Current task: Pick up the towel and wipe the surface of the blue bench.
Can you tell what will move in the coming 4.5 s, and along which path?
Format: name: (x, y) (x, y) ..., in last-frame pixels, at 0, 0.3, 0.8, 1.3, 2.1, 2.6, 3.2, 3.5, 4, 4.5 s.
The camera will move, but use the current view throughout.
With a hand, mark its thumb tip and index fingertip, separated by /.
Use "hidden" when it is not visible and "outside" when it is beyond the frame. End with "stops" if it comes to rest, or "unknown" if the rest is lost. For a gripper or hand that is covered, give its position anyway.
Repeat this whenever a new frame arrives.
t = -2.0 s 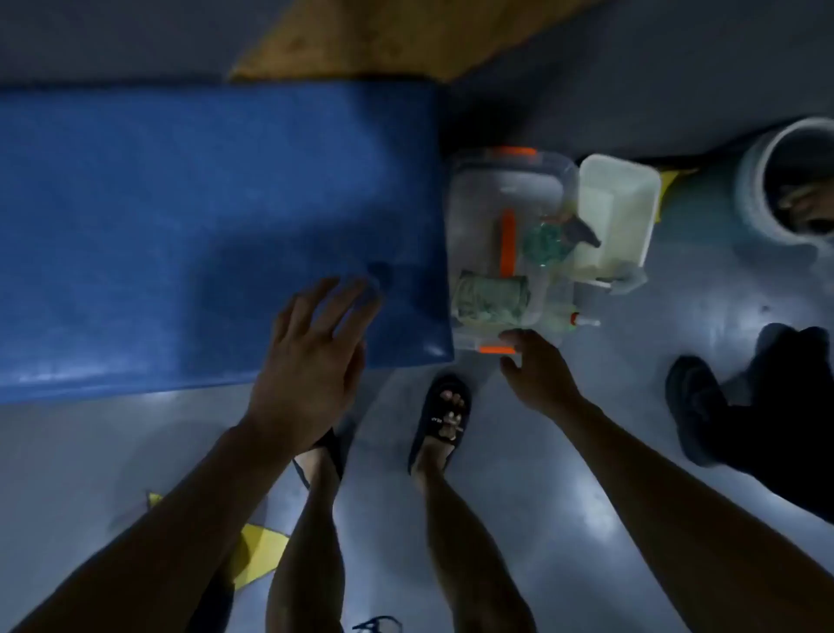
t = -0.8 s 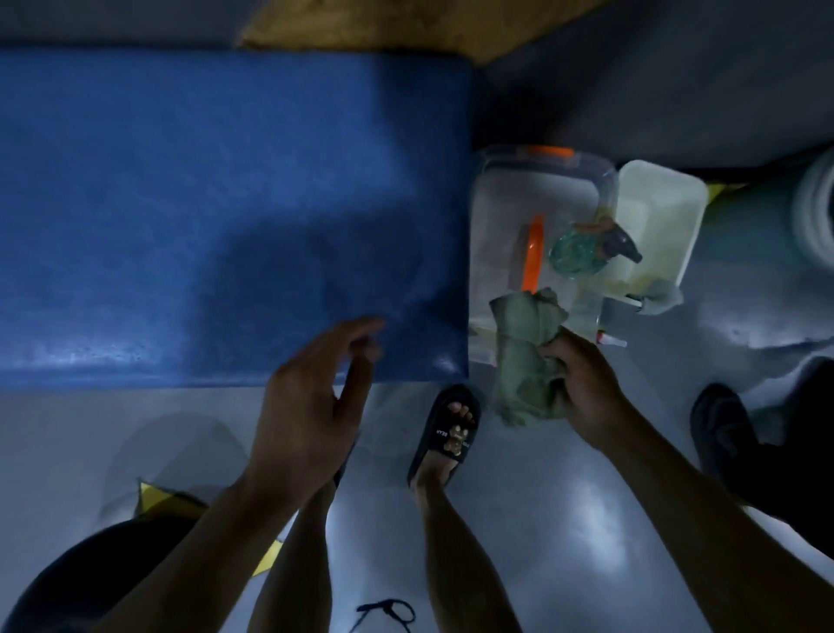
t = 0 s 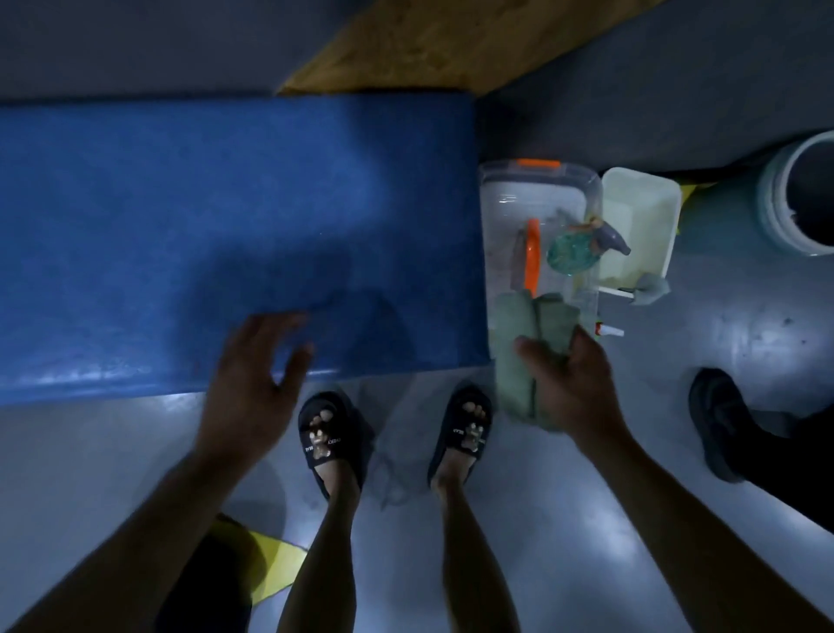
light green towel: (532, 355) (511, 328) (471, 297) (362, 321) (381, 309) (411, 317) (421, 298) (298, 327) (383, 271) (430, 251)
left hand: (306, 346)/(309, 320) (224, 310)/(200, 260) (216, 313)/(192, 260) stops
right hand: (512, 335)/(523, 330) (497, 314)/(512, 308) (452, 311)/(496, 278) (370, 341)/(356, 295) (345, 340)/(350, 296) (386, 324)/(399, 273) (388, 296)/(413, 249) (255, 341)/(272, 286) (351, 254)/(390, 225) (416, 222)/(463, 205)

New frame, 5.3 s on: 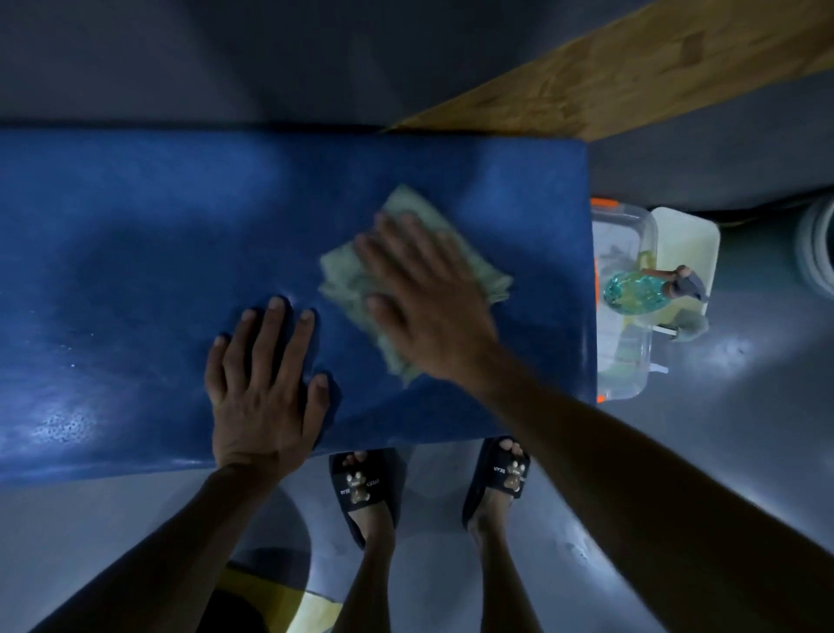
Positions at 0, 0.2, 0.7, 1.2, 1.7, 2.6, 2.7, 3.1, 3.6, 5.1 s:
light green towel: (410, 277) (557, 210) (376, 227) (434, 211) (507, 222) (295, 213) (401, 204) (339, 211) (517, 220) (294, 393)
left hand: (317, 369)/(294, 311) (315, 368)/(294, 309) (317, 369)/(294, 313) (317, 369)/(294, 310) (315, 372)/(296, 313) (318, 366)/(299, 311) (317, 366)/(299, 311) (316, 366)/(297, 312) (317, 371)/(298, 312) (123, 372)/(117, 316)
right hand: (375, 288)/(374, 228) (565, 200)/(592, 178) (331, 240)/(334, 177) (396, 204)/(425, 154) (463, 210)/(511, 172) (268, 234)/(246, 182) (370, 226)/(359, 170) (295, 223)/(298, 161) (486, 221)/(516, 172) (245, 395)/(294, 349)

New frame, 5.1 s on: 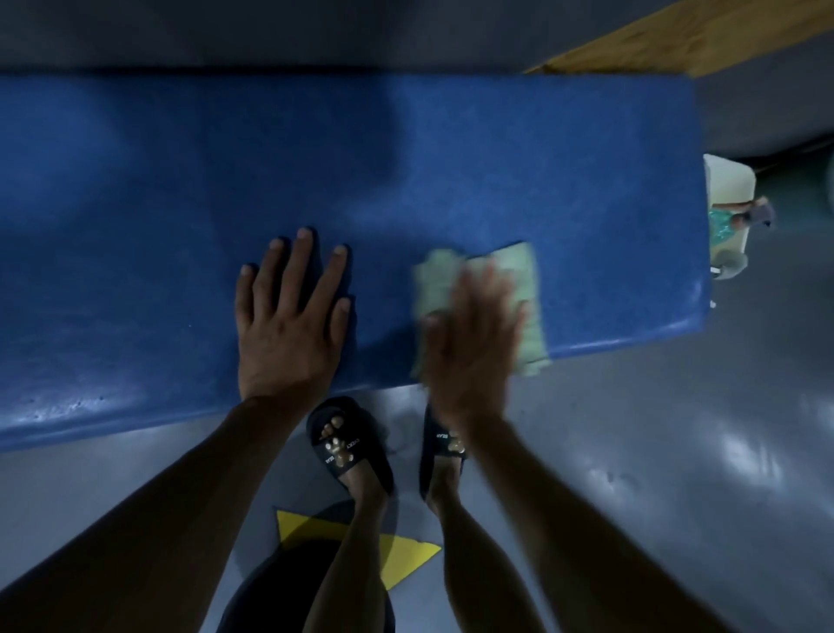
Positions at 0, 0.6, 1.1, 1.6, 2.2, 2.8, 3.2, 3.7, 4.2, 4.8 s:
light green towel: (480, 309) (482, 319) (632, 294) (511, 318) (320, 346) (318, 333) (297, 262) (387, 187) (494, 136) (485, 130)
left hand: (336, 298)/(329, 246) (343, 299)/(332, 245) (341, 297)/(331, 244) (311, 282)/(312, 235) (194, 303)/(183, 248) stops
right hand: (439, 314)/(470, 272) (450, 327)/(472, 284) (600, 292)/(635, 257) (488, 335)/(483, 288) (297, 378)/(281, 328) (295, 369)/(277, 319) (260, 273)/(286, 221) (331, 191)/(383, 139) (458, 112)/(501, 77) (454, 120)/(478, 84)

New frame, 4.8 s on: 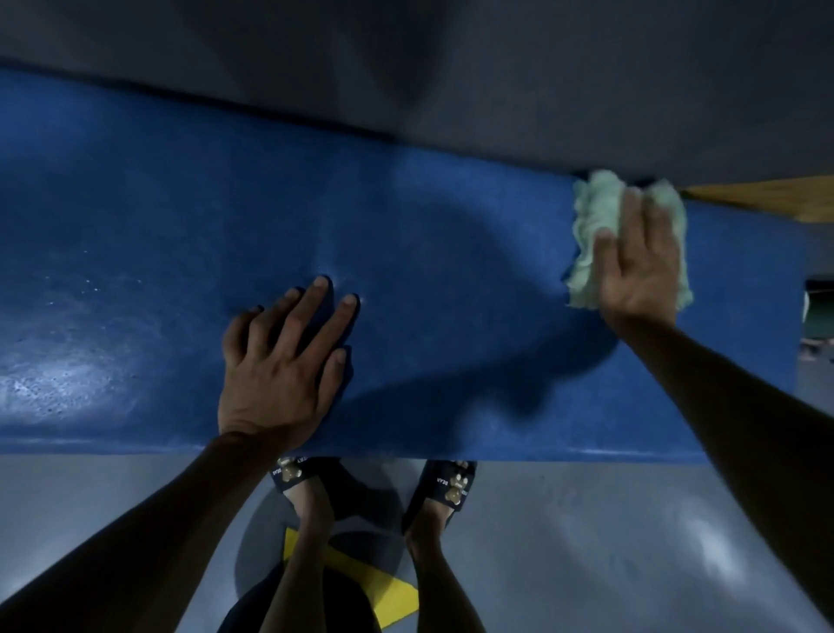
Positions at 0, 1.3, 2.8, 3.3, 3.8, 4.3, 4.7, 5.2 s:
light green towel: (628, 244) (427, 211) (438, 266) (445, 317) (293, 373) (470, 425) (435, 414) (124, 385)
left hand: (337, 347)/(338, 294) (158, 304)/(146, 248) (165, 301)/(151, 246) (164, 300)/(152, 247) (168, 301)/(156, 246) (166, 303)/(155, 248) (165, 303)/(154, 248) (5, 299)/outside
right hand: (606, 231)/(628, 200) (399, 207)/(411, 156) (413, 272)/(439, 221) (414, 330)/(427, 279) (259, 407)/(258, 346) (435, 429)/(478, 394) (401, 428)/(419, 373) (31, 410)/(77, 350)

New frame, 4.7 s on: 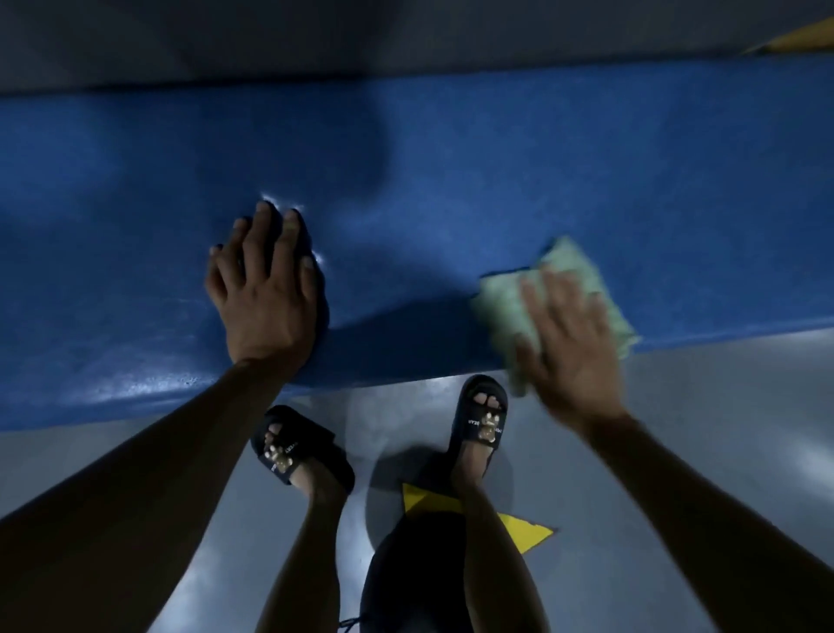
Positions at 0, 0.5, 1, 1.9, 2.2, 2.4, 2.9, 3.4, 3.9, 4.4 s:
light green towel: (553, 313) (287, 332) (473, 317) (230, 324) (416, 245) (261, 248) (394, 238) (396, 162) (293, 144) (375, 134)
left hand: (302, 259)/(283, 214) (195, 271)/(173, 217) (150, 276)/(131, 224) (146, 270)/(131, 226) (147, 273)/(131, 225) (152, 275)/(137, 229) (153, 272)/(134, 225) (158, 274)/(137, 225) stops
right hand: (523, 332)/(528, 281) (228, 362)/(246, 311) (441, 319)/(480, 277) (184, 363)/(198, 304) (385, 247)/(423, 198) (215, 257)/(260, 206) (345, 224)/(411, 194) (366, 161)/(395, 119) (284, 162)/(266, 119) (335, 129)/(376, 96)

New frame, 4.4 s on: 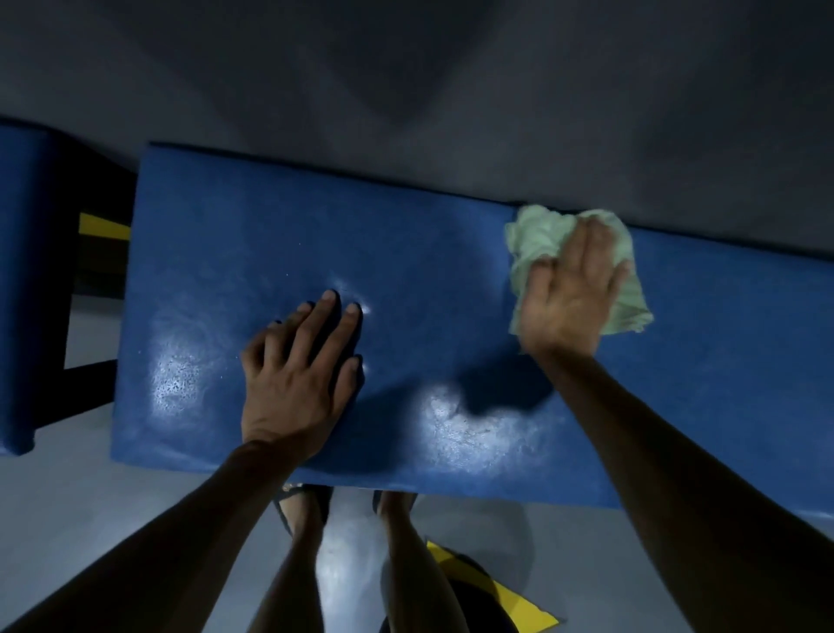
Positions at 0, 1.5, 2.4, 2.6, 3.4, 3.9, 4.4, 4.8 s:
light green towel: (575, 271) (426, 272) (243, 342) (455, 382) (401, 444) (524, 453) (337, 420) (432, 422)
left hand: (350, 356)/(342, 305) (160, 317)/(156, 265) (169, 322)/(162, 270) (165, 321)/(160, 271) (165, 320)/(159, 271) (162, 320)/(160, 270) (100, 364)/(113, 315) (23, 359)/(50, 315)
right hand: (546, 263)/(578, 232) (397, 255)/(466, 235) (221, 360)/(234, 300) (428, 379)/(470, 337) (372, 436)/(429, 412) (491, 460)/(539, 410) (288, 425)/(344, 375) (395, 415)/(455, 374)

